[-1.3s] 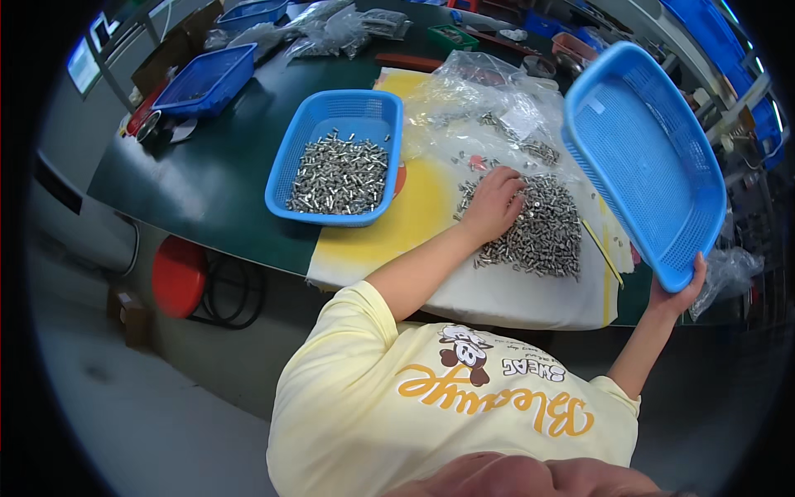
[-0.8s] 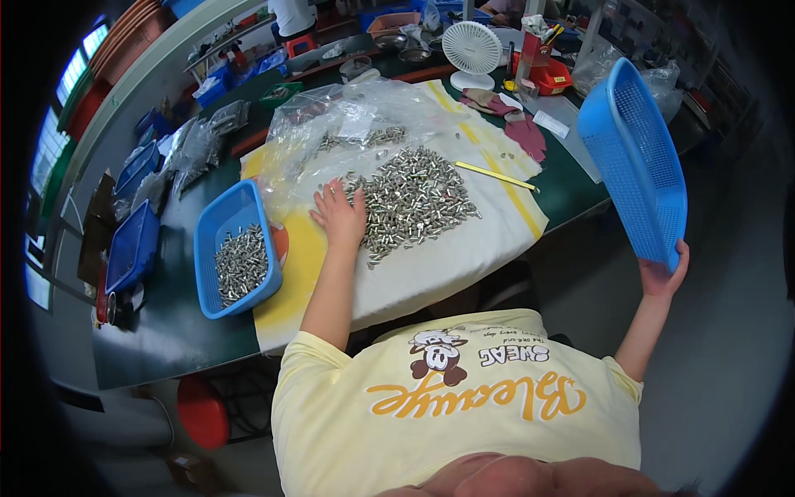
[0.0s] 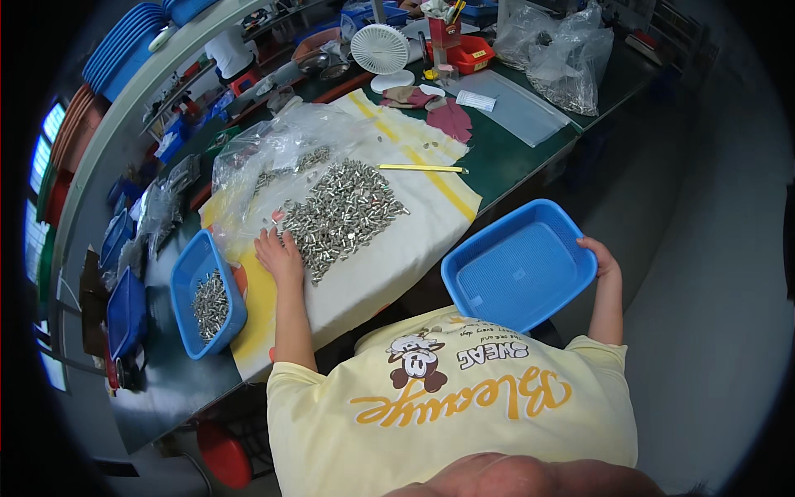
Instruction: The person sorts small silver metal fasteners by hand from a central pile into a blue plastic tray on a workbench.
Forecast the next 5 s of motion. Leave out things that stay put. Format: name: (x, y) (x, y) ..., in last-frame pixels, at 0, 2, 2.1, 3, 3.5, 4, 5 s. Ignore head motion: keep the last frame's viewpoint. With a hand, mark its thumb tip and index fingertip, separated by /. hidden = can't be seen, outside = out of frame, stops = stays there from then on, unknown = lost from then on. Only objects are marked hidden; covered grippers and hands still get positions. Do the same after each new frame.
blue perforated plastic tray: (519, 268) (403, 320) stops
left hand: (287, 234)/(272, 229) (355, 288)/(330, 269) (357, 284)/(333, 264) (351, 283)/(344, 271) stops
right hand: (575, 242)/(563, 234) (379, 258)/(370, 242) (372, 259)/(364, 243) (373, 264)/(365, 257) (368, 274)/(358, 266) (370, 262)/(364, 254) (367, 275)/(361, 266)

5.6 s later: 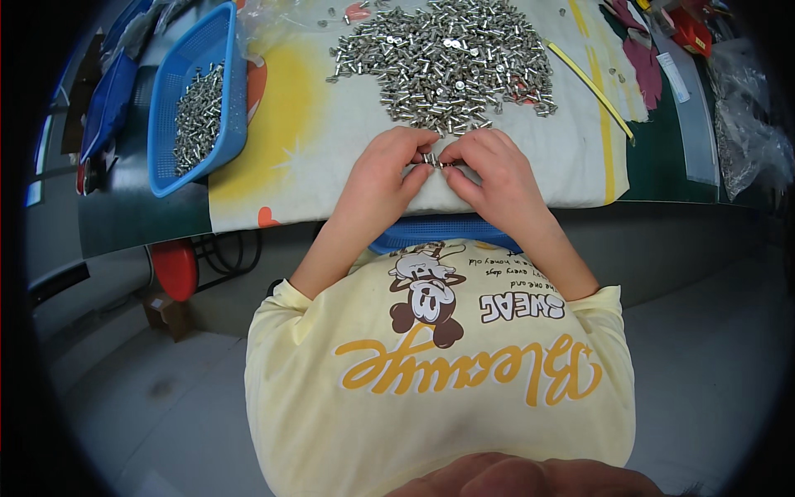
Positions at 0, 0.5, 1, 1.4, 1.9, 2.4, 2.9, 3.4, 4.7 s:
small bunch of silver fasteners: (434, 160) (436, 161) (439, 161) (433, 162) (430, 164) (437, 163) (449, 192) hidden hidden
small bunch of silver fasteners: hidden hidden hidden hidden hidden hidden hidden (438, 136) (428, 160)
left hand: (425, 171)/(433, 139) (424, 173)/(433, 127) (426, 172)/(439, 127) (402, 162)/(417, 120) (403, 165)/(418, 123) (425, 169)/(425, 120) (439, 201)/(454, 157) (430, 150)/(427, 130) (433, 173)/(432, 147)
right hand: (452, 173)/(451, 158) (456, 171)/(455, 150) (457, 176)/(454, 154) (448, 180)/(442, 152) (448, 176)/(446, 147) (448, 172)/(447, 142) (459, 194)/(461, 179) (450, 146)/(453, 121) (458, 168)/(453, 153)

